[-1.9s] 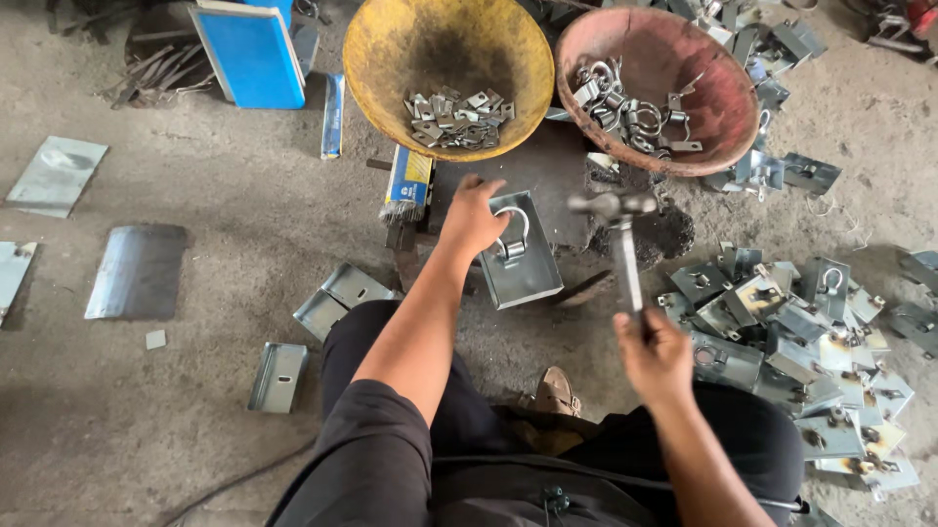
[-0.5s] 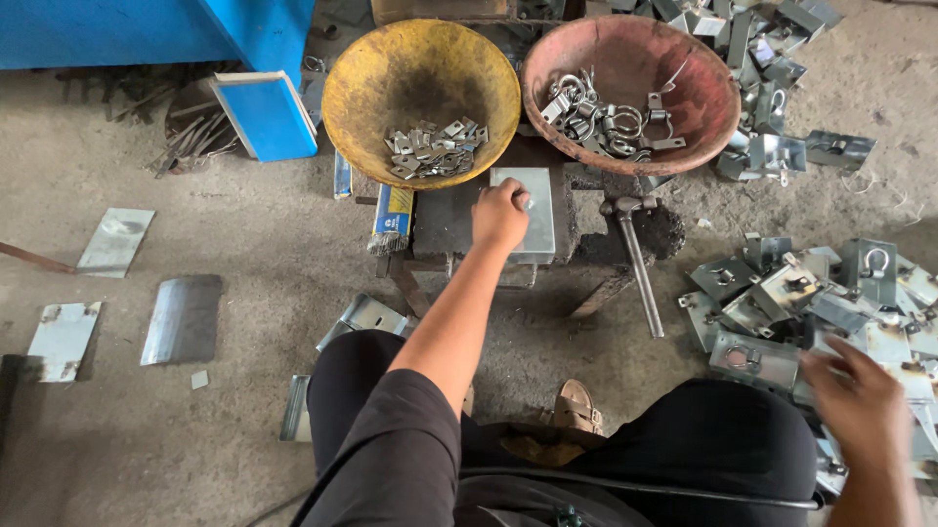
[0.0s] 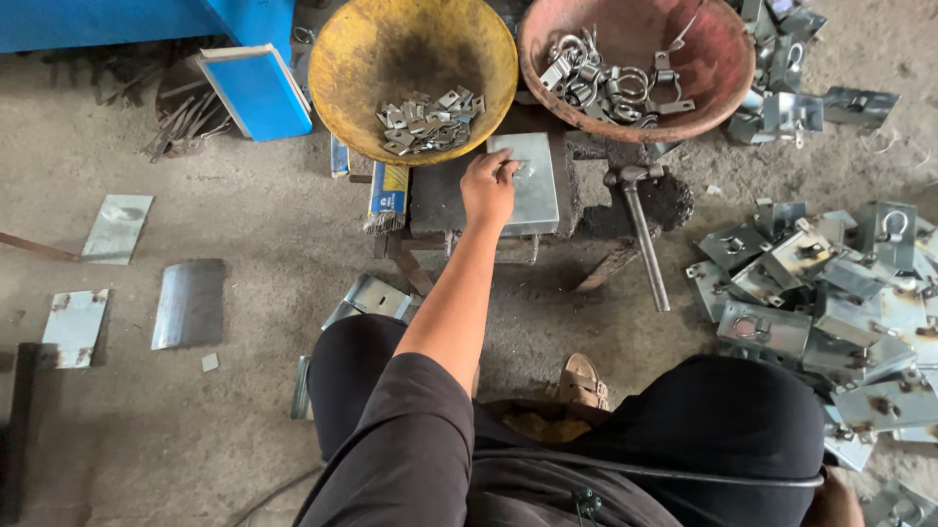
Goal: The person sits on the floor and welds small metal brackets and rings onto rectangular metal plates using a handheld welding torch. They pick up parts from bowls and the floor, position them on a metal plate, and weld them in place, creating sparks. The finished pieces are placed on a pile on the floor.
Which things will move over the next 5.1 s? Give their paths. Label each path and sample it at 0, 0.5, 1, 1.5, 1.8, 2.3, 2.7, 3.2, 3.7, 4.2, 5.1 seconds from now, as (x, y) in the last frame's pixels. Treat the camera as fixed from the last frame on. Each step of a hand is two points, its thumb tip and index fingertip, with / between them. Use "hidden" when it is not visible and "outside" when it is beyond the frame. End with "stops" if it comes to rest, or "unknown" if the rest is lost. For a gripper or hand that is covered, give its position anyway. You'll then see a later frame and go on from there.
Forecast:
black welding electrode holder with cable: hidden (861, 318) (649, 235) (620, 233) (621, 231) (622, 229) (622, 231) (623, 227) (626, 226) (623, 227) (619, 230)

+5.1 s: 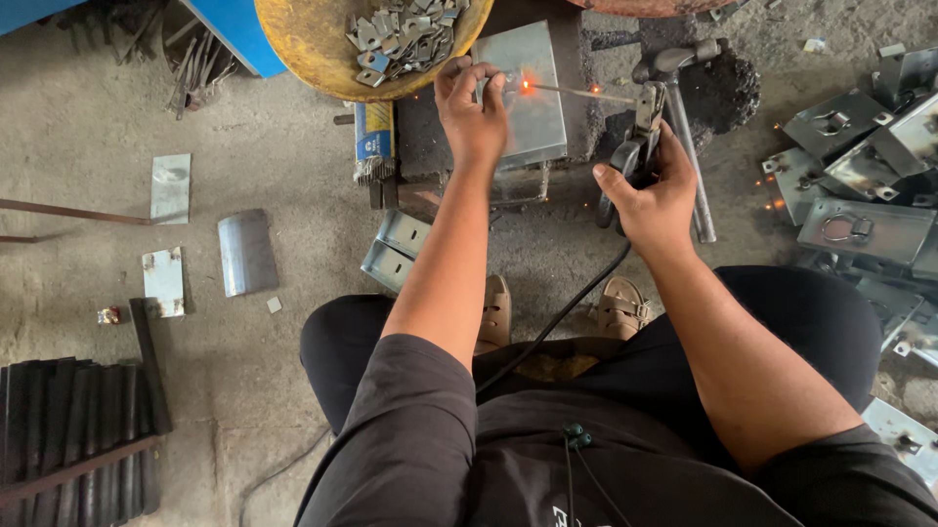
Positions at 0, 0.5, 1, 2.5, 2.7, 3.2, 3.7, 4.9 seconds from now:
rectangular metal box with ring: (523, 94) (525, 92) (526, 88) (438, 159) (423, 157) (470, 141) (476, 142) (477, 125)
black welding electrode holder with cable: (635, 152) (632, 153) (642, 146) (674, 175) (667, 173) (656, 192) (618, 168) (617, 176)
left hand: (500, 79)/(499, 76) (491, 85)/(497, 72) (494, 82)/(495, 72) (410, 204)/(488, 185) (402, 206)/(481, 186) (450, 179)/(412, 111) (438, 208)/(410, 111) (455, 191)/(424, 98)
right hand: (598, 166)/(637, 119) (600, 167)/(629, 126) (606, 162)/(641, 121) (689, 139)/(700, 132) (673, 145)/(687, 135) (656, 160)/(681, 133) (582, 182)/(620, 145) (598, 178)/(619, 165)

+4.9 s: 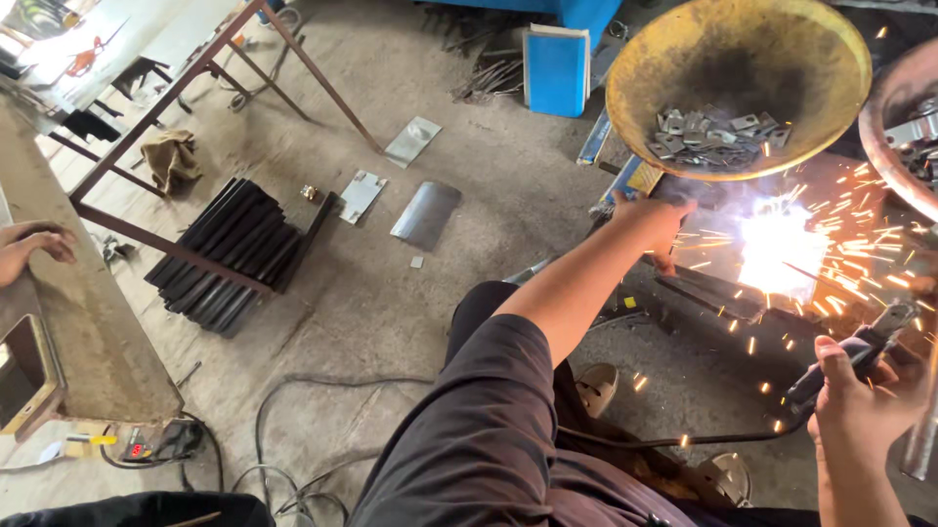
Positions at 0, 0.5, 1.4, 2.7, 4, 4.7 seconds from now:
rectangular metal box with ring: (750, 242) (758, 244) (734, 248) (776, 257) stops
black welding electrode holder with cable: (847, 362) (849, 361) (854, 343) (732, 342) (721, 326) (736, 333)
left hand: (669, 277)/(695, 197) (670, 278)/(693, 204) (657, 274)/(684, 192) (708, 434)/(733, 406) (710, 429)/(735, 396) (710, 430)/(735, 393)
right hand: (825, 352)/(856, 354) (831, 351)/(885, 343) (820, 335)/(865, 333) (713, 347)/(761, 319) (705, 333)/(735, 299) (713, 333)/(746, 301)

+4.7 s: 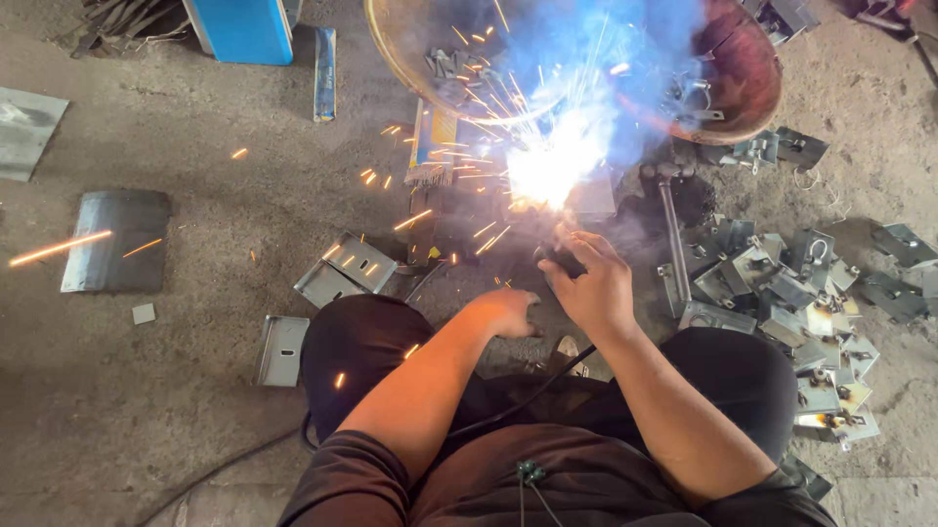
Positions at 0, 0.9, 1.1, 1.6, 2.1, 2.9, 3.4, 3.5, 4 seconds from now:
black welding electrode holder with cable: (563, 258) (716, 245) (685, 262) (699, 243) (694, 249) (696, 254) (686, 246) (680, 246) (664, 253)
small metal bracket with hole: hidden hidden hidden hidden hidden (452, 102) (470, 129) (464, 178) (398, 309)
left hand: (539, 339)/(536, 301) (237, 261)/(204, 248) (224, 168)/(191, 154) (472, 94)/(472, 80) (450, 97)/(457, 96) (454, 87)/(457, 74) (478, 136)/(475, 118) (475, 179)/(475, 163) (409, 313)/(413, 298)
right hand: (544, 264)/(561, 228) (760, 226)/(721, 218) (727, 235)/(689, 239) (718, 229)/(700, 231) (711, 239)/(695, 245) (714, 238)/(700, 241) (702, 230)/(689, 234) (696, 231)/(684, 236) (672, 237)/(663, 235)

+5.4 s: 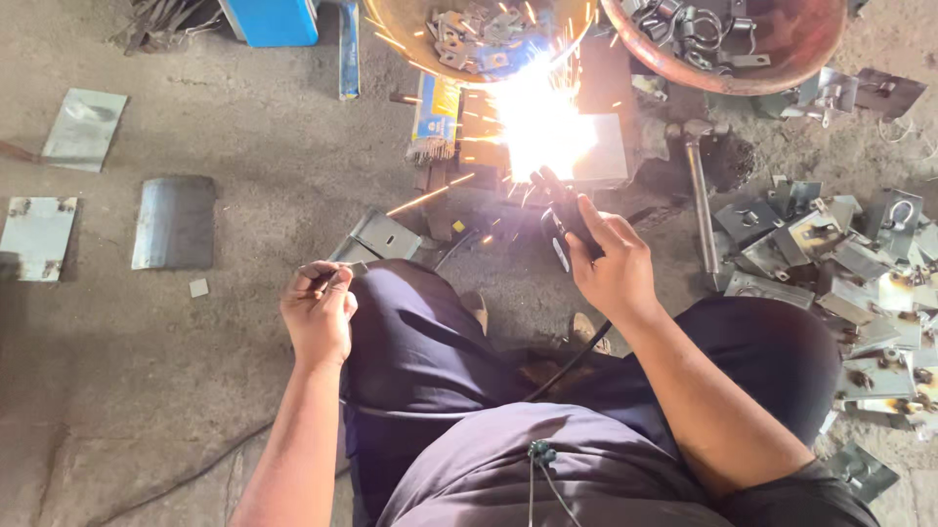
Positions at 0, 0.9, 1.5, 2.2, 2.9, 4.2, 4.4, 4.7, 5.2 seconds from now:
black welding electrode holder with cable: (567, 224) (687, 216) (621, 231) (610, 231) (607, 227) (613, 228) (622, 220) (583, 240) (538, 250)
small metal bracket with hole: (346, 272) (511, 166) (530, 176) (531, 176) (525, 175) (527, 173) (530, 171) (537, 176) (537, 176)
left hand: (346, 271)/(337, 271) (501, 178)/(504, 182) (515, 192)/(511, 208) (518, 192)/(516, 207) (513, 193)/(514, 200) (517, 189)/(512, 202) (520, 184)/(518, 197) (559, 219)/(554, 225) (607, 282)/(597, 278)
right hand: (572, 238)/(581, 196) (670, 225)/(697, 180) (585, 259)/(638, 197) (576, 259)/(626, 196) (575, 255)/(623, 193) (577, 251)/(631, 190) (600, 237)/(639, 183) (584, 262)/(600, 222) (547, 276)/(549, 243)

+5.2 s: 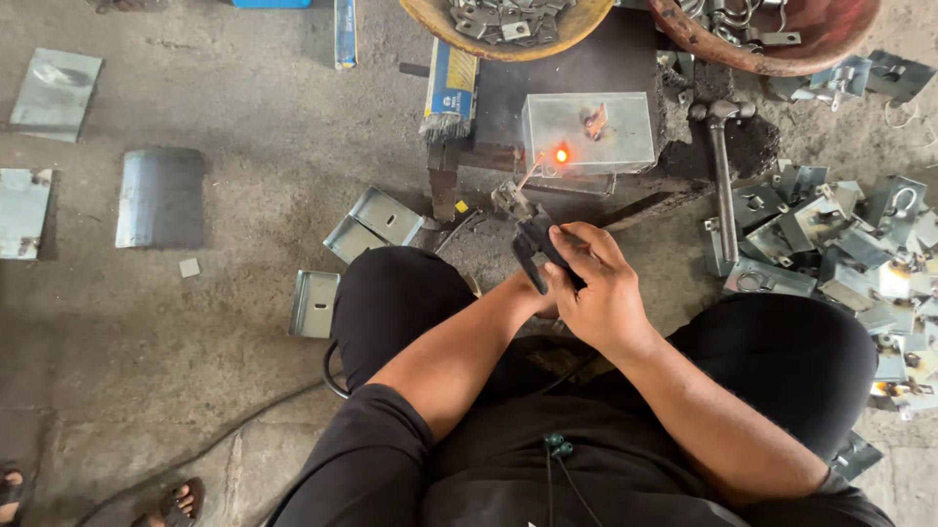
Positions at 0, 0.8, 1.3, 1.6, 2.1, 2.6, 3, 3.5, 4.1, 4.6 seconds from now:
rectangular metal box with ring: (589, 132) (589, 132) (589, 132) (589, 132) (589, 132) (612, 118) (595, 111) (576, 116) (592, 106) (570, 95)
black welding electrode holder with cable: (539, 240) (538, 236) (536, 230) (539, 228) (730, 166) (770, 203) (788, 197) (772, 197) (743, 201) (736, 199)
small metal bracket with hole: (545, 165) (545, 165) (545, 165) (545, 165) (545, 165) (558, 153) (549, 145) (622, 77) (627, 49) (601, 43)
left hand: (602, 271)/(592, 266) (594, 278)/(588, 265) (591, 282)/(588, 265) (591, 284)/(590, 263) (574, 289)/(572, 264) (615, 205)/(642, 150) (607, 164)/(628, 95) (535, 50)/(499, 116) (517, 76)/(504, 116) (488, 36)/(499, 82)
right hand: (548, 267)/(552, 232) (547, 259)/(546, 224) (546, 255)/(549, 217) (548, 251)/(551, 214) (723, 195)/(743, 162) (814, 182)/(791, 178) (820, 187)/(793, 190) (806, 182)/(773, 188) (771, 183)/(753, 184) (763, 181)/(743, 174)

